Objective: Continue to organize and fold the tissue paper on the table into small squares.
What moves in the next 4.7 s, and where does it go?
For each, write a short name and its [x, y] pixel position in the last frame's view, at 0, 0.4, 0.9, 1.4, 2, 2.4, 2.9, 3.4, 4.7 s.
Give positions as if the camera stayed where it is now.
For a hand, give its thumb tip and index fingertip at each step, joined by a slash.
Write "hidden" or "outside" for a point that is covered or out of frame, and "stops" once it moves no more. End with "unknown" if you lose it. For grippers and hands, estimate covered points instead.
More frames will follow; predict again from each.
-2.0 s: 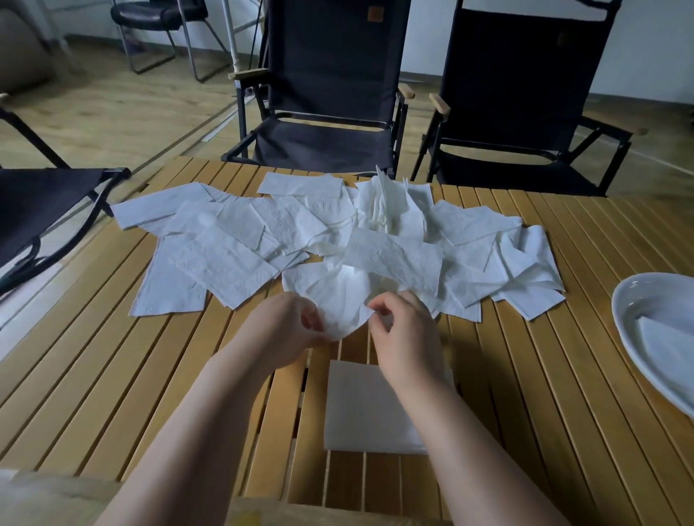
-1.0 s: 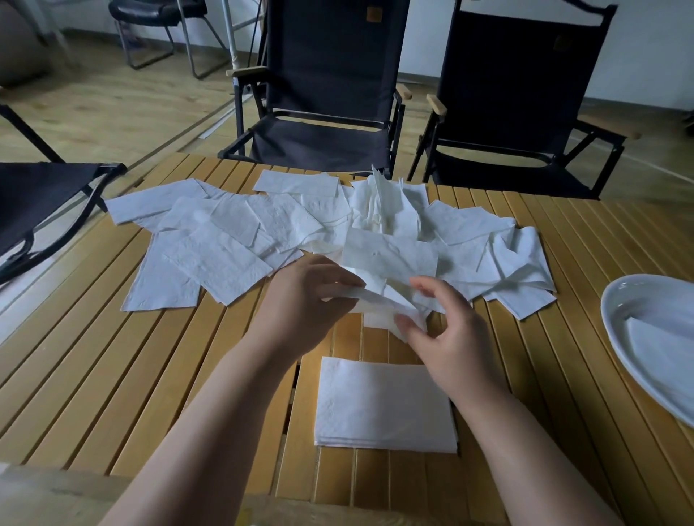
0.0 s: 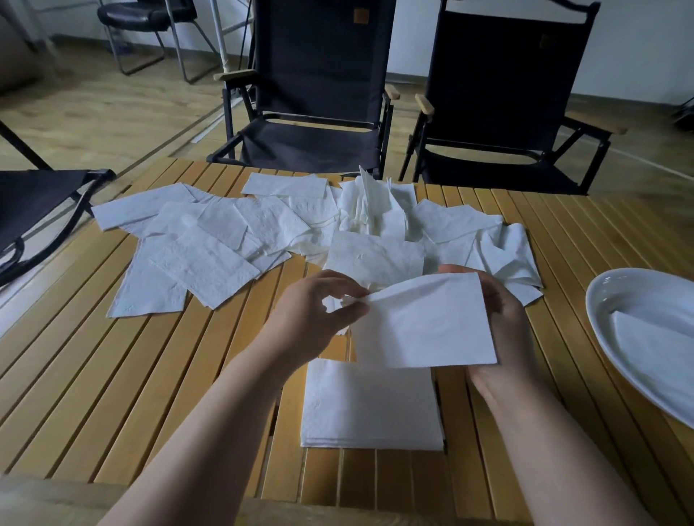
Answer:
white tissue: [421, 322] [405, 311] [382, 316] [380, 397] [374, 404] stops
white tissue: hidden hidden hidden [334, 303] [334, 303] [334, 303] [331, 302] [363, 322] [383, 326]
left hand: [365, 302]/[370, 292] [352, 280]/[362, 277] [344, 279]/[357, 283] [329, 359]/[328, 368] [333, 365]/[315, 373] [330, 322]/[321, 311] [298, 291]/[299, 275] [347, 306]/[358, 307] [349, 302]/[342, 297]
right hand: [463, 277]/[447, 271] [467, 273]/[441, 270] [423, 301]/[426, 296] [410, 363]/[417, 367] [398, 375]/[420, 373] [405, 331]/[419, 325] [352, 336]/[354, 315] [340, 343]/[354, 300] [419, 304]/[419, 305]

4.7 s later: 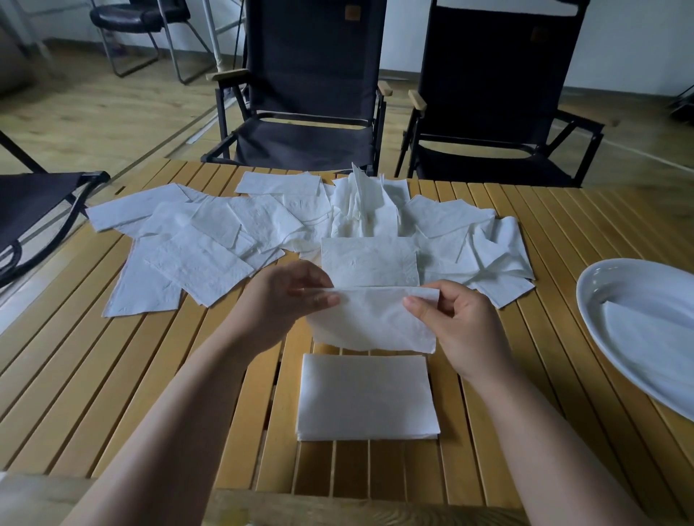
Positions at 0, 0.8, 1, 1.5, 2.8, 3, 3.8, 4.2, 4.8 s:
white tissue: [372, 319] [380, 323] [377, 352] [368, 388] [366, 394] stops
white tissue: [377, 306] [377, 306] [377, 306] [377, 306] [372, 305] [372, 303] [381, 291] [372, 304] [375, 314]
left hand: [340, 296]/[333, 292] [333, 306]/[337, 310] [324, 334]/[330, 339] [322, 368]/[318, 368] [343, 309]/[351, 301] [346, 312]/[349, 285] [351, 305]/[354, 290] [341, 291]/[346, 291] [334, 291]/[340, 312]
right hand: [409, 298]/[409, 298] [421, 290]/[419, 294] [412, 323]/[421, 333] [399, 366]/[425, 364] [387, 320]/[384, 320] [387, 313]/[383, 317] [423, 292]/[418, 293] [423, 290]/[416, 279] [414, 287]/[421, 305]

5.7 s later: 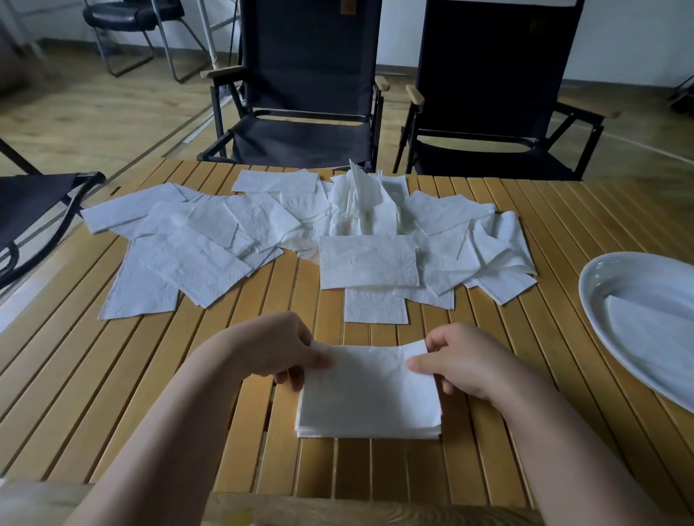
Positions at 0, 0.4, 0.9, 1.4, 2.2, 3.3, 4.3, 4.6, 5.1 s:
white tissue: [375, 306] [375, 306] [375, 306] [374, 305] [365, 265] [370, 322] [375, 380] stops
left hand: [337, 357]/[317, 375] [332, 354]/[304, 373] [338, 313]/[320, 312] [354, 316]/[355, 312] [314, 260]/[326, 264] [331, 295]/[338, 293] [322, 363]/[311, 376] [329, 363]/[311, 378] [336, 303]/[345, 287]
right hand: [407, 358]/[425, 363] [409, 365]/[432, 370] [422, 311]/[433, 308] [402, 314]/[401, 316] [395, 295]/[405, 271] [416, 312]/[417, 320] [413, 351]/[433, 362] [410, 352]/[434, 361] [404, 309]/[398, 290]

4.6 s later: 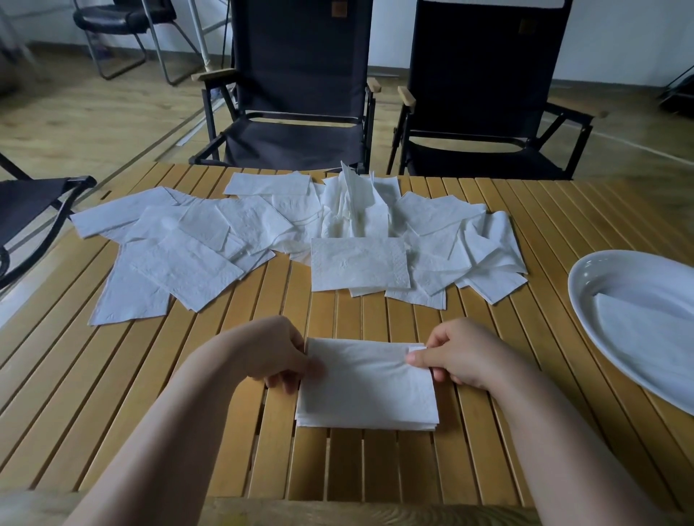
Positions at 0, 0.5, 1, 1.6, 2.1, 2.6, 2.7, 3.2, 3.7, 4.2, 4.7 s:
white tissue: [360, 264] [360, 264] [359, 266] [361, 289] [369, 306] [369, 373] [369, 377] [368, 378] [380, 376] stops
white tissue: [416, 295] [416, 295] [416, 295] [416, 295] [416, 295] [416, 295] [416, 295] [416, 295] [416, 295] [402, 294] [378, 287]
left hand: [321, 365]/[304, 380] [328, 305]/[337, 289] [325, 303]/[333, 280] [319, 290]/[321, 264] [317, 275]/[323, 281] [323, 344]/[321, 345] [323, 347]/[320, 349] [325, 353]/[305, 347] [401, 319]/[409, 302] [390, 320]/[400, 300] [359, 292]/[363, 278]
right hand: [402, 353]/[426, 361] [395, 310]/[390, 291] [402, 308]/[393, 285] [412, 294]/[407, 287] [426, 276]/[426, 273] [412, 335]/[420, 343] [410, 339]/[420, 347] [406, 348]/[422, 351] [439, 317]/[431, 302] [432, 306]/[424, 297] [415, 287]/[406, 286]

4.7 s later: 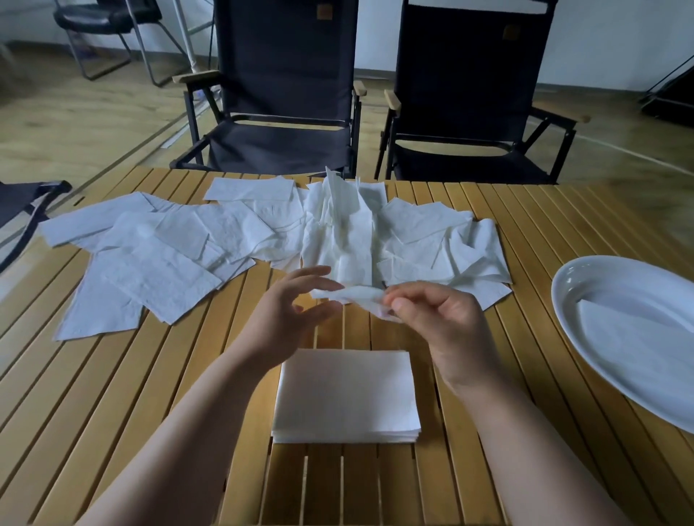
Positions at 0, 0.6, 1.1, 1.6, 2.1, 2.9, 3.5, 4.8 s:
white tissue: [358, 298] [368, 316] [354, 366] [347, 395] [348, 401] stops
white tissue: hidden hidden [357, 246] [357, 246] [357, 246] [359, 270] [369, 269] [360, 344]
pile of loose white tissues: [288, 240] [288, 240] [288, 240] [288, 240] [288, 240] [287, 253] stops
left hand: [339, 303]/[343, 287] [349, 299]/[346, 298] [317, 335]/[310, 346] [322, 363]/[295, 361] [348, 261]/[323, 202] [338, 290]/[318, 236] [334, 285]/[310, 214] [305, 342]/[312, 319]
right hand: [394, 299]/[385, 298] [392, 293]/[394, 299] [388, 338]/[392, 349] [380, 370]/[418, 373] [350, 248]/[384, 203] [354, 275]/[371, 252] [384, 272]/[386, 276] [407, 344]/[406, 350]

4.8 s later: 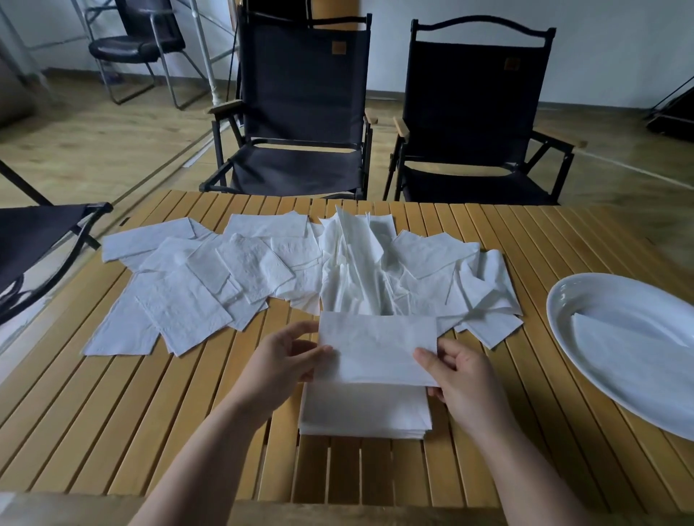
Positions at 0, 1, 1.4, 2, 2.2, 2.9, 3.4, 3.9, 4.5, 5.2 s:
white tissue: [376, 349] [375, 334] [371, 367] [366, 392] [365, 394] [358, 394] stops
white tissue: hidden hidden hidden [374, 332] [374, 332] [374, 332] [374, 332] [364, 330] [366, 311] [370, 327]
left hand: [329, 347]/[334, 328] [327, 339]/[332, 344] [327, 346]/[327, 365] [321, 363]/[320, 380] [321, 364]/[319, 382] [322, 330]/[310, 314] [343, 337]/[356, 331] [340, 332]/[329, 289] [333, 332]/[337, 319] [300, 324]/[326, 314]
right hand: [416, 350]/[415, 356] [426, 342]/[420, 335] [417, 351]/[416, 351] [412, 365]/[421, 374] [410, 367]/[420, 378] [393, 352]/[398, 333] [373, 349]/[361, 331] [377, 345]/[374, 331] [418, 320]/[412, 315] [413, 327]/[419, 322]

